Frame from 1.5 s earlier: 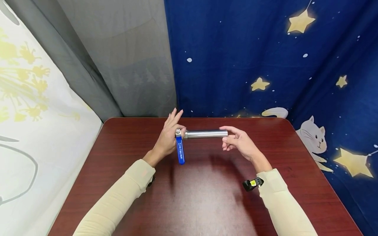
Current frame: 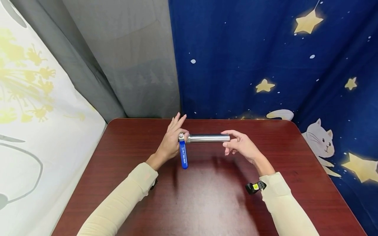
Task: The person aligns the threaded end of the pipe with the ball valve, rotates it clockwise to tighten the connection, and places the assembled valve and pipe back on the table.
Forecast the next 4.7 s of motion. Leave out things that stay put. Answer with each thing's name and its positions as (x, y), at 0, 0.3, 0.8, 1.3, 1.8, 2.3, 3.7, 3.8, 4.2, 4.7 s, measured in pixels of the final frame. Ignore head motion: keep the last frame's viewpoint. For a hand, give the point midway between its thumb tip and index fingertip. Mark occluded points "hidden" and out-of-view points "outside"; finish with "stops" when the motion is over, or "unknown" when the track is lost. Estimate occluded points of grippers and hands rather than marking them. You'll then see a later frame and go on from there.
ball valve with blue handle: (183, 145) (183, 145) (183, 147) (183, 147) (183, 148) (183, 148) (185, 153) (184, 153) (185, 152) (186, 156)
silver steel pipe: (210, 138) (210, 138) (210, 140) (209, 140) (210, 140) (209, 141) (209, 149) stops
right hand: (220, 139) (219, 139) (220, 141) (219, 142) (219, 143) (217, 143) (219, 150) (218, 150) stops

